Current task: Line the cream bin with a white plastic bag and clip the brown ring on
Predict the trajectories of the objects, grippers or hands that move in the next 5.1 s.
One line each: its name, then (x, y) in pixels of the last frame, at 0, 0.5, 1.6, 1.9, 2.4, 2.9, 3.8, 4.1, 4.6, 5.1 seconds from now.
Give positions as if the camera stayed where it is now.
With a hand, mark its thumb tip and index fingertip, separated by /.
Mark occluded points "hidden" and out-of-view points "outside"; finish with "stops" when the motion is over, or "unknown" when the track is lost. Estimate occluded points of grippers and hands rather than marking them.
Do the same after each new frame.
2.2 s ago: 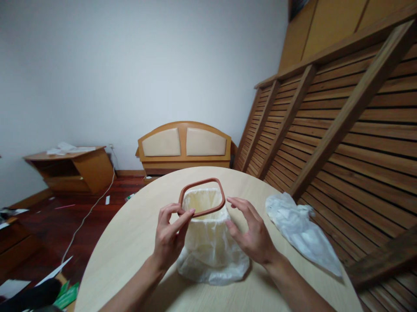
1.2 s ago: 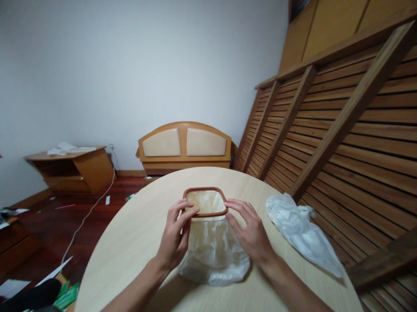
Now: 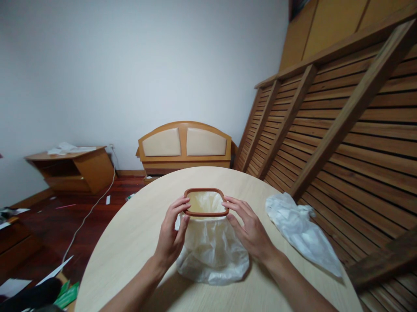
brown plastic ring: (206, 202) (206, 202) (206, 204) (212, 210) stops
cream bin: (209, 231) (209, 231) (208, 232) (214, 237) stops
white plastic bag: (212, 247) (212, 247) (212, 247) (217, 256) (219, 261) stops
left hand: (186, 215)/(190, 206) (186, 217)/(192, 210) (187, 221)/(194, 217) (193, 228)/(199, 224) (190, 217)/(197, 198) (190, 219)/(197, 201) (191, 220)/(197, 203) (191, 221)/(197, 203) (193, 224)/(201, 206) (196, 225)/(202, 209)
right hand: (227, 214)/(221, 204) (226, 216)/(220, 206) (224, 222)/(220, 210) (230, 219)/(226, 204) (230, 223)/(226, 195) unknown

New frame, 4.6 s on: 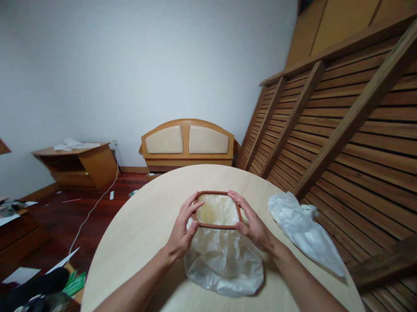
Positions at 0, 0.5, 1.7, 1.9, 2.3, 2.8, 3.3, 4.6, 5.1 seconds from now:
brown plastic ring: (217, 210) (217, 209) (232, 192) (238, 189) (243, 170) (262, 166) (264, 168) stops
cream bin: (218, 237) (219, 236) (230, 218) (234, 214) (240, 190) (259, 180) (261, 180) stops
white plastic bag: (223, 257) (223, 257) (228, 230) (231, 225) (237, 198) (254, 186) (256, 187) stops
left hand: (197, 220)/(204, 203) (200, 221)/(205, 206) (213, 235)/(215, 209) (211, 231)/(209, 209) (206, 229)/(209, 221) (206, 228)/(209, 222) (206, 228)/(209, 222) (211, 238)/(211, 219) (210, 238)/(211, 220)
right hand: (233, 225)/(227, 196) (233, 226)/(227, 199) (230, 209)/(228, 204) (234, 202)/(233, 198) (242, 179)/(241, 177) (260, 172)/(259, 171) (260, 173)/(260, 171) (221, 237)/(222, 218) (220, 237)/(222, 218)

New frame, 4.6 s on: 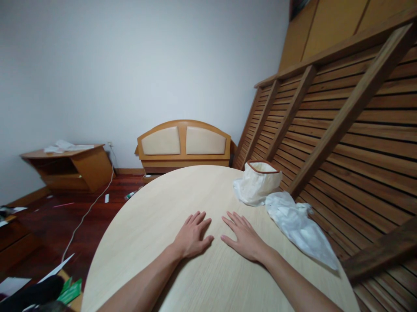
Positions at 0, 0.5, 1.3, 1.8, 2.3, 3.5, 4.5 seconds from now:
brown plastic ring: (263, 167) (263, 167) (263, 168) (245, 173) (215, 195) (238, 213) (247, 218)
cream bin: (261, 181) (261, 181) (259, 181) (241, 188) (203, 211) (215, 217) (200, 207)
white plastic bag: (256, 186) (256, 186) (252, 186) (236, 193) (200, 218) (210, 219) (201, 211)
left hand: (211, 239)/(211, 220) (211, 239)/(211, 220) (209, 237)/(210, 220) (208, 228)/(203, 204) (203, 223)/(189, 198) (207, 234)/(208, 207) (200, 220)/(176, 194)
right hand: (221, 237)/(221, 218) (221, 237)/(222, 218) (256, 178)/(254, 168) (246, 187)/(242, 183) (224, 215)/(220, 211) (233, 218)/(238, 190) (234, 220)/(243, 204)

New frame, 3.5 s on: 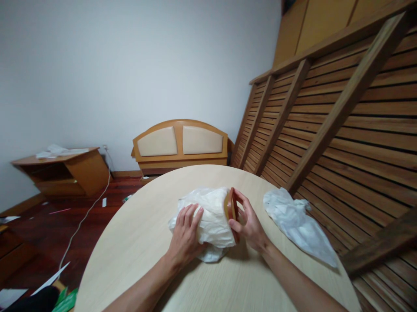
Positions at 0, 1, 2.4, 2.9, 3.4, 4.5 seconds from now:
brown plastic ring: (233, 216) (244, 218) (250, 234) stops
cream bin: (210, 219) (195, 209) hidden (202, 209) stops
white plastic bag: (205, 222) (196, 214) (202, 215) (200, 211) (204, 211) (211, 213)
left hand: (204, 237)/(203, 209) (196, 223)/(170, 196) unknown
right hand: (229, 220)/(233, 190) (232, 220)/(240, 203) (200, 252)/(194, 252) (216, 226)/(203, 221) (220, 226)/(207, 222) (263, 206)/(261, 203)

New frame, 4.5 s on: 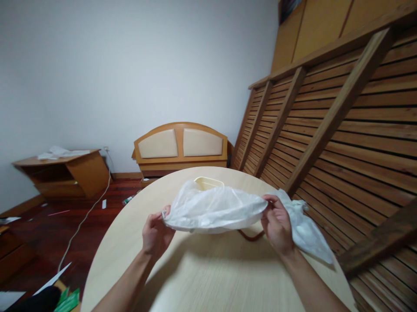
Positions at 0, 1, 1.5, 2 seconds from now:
cream bin: (208, 195) (208, 195) (214, 203) (215, 197)
white plastic bag: (214, 211) (204, 227) (210, 224) (209, 233)
left hand: (162, 210)/(167, 218) (207, 251)/(211, 263) (206, 241)/(195, 212) unknown
right hand: (262, 204)/(260, 201) (224, 243)/(208, 230) (221, 231)/(222, 223) (216, 263)/(213, 237)

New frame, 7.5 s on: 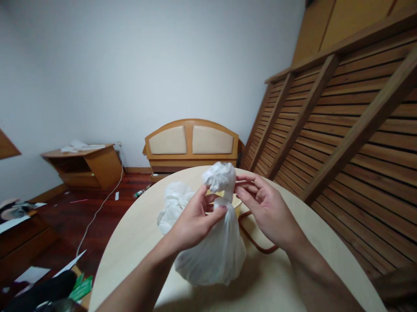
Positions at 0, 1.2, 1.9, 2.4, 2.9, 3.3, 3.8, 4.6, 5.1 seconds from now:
bluish-white plastic bag: (212, 234) (215, 209) (213, 180) (209, 189) (214, 189) (218, 190) (222, 192) (225, 196) (219, 192)
left hand: (233, 207)/(224, 191) (201, 181)/(200, 182) (196, 179)/(204, 179) (215, 217)/(209, 184) (205, 202)/(205, 182) (208, 193)/(211, 184) (211, 200)/(215, 181) (212, 198)/(212, 198) (215, 207)/(219, 186)
right hand: (234, 188)/(231, 180) (226, 241)/(217, 193) (236, 186)/(238, 169) (239, 190)/(228, 180) (232, 189)/(228, 194) (229, 187)/(232, 193) (226, 189)/(236, 186) (225, 200)/(235, 191) (222, 212)/(218, 202)

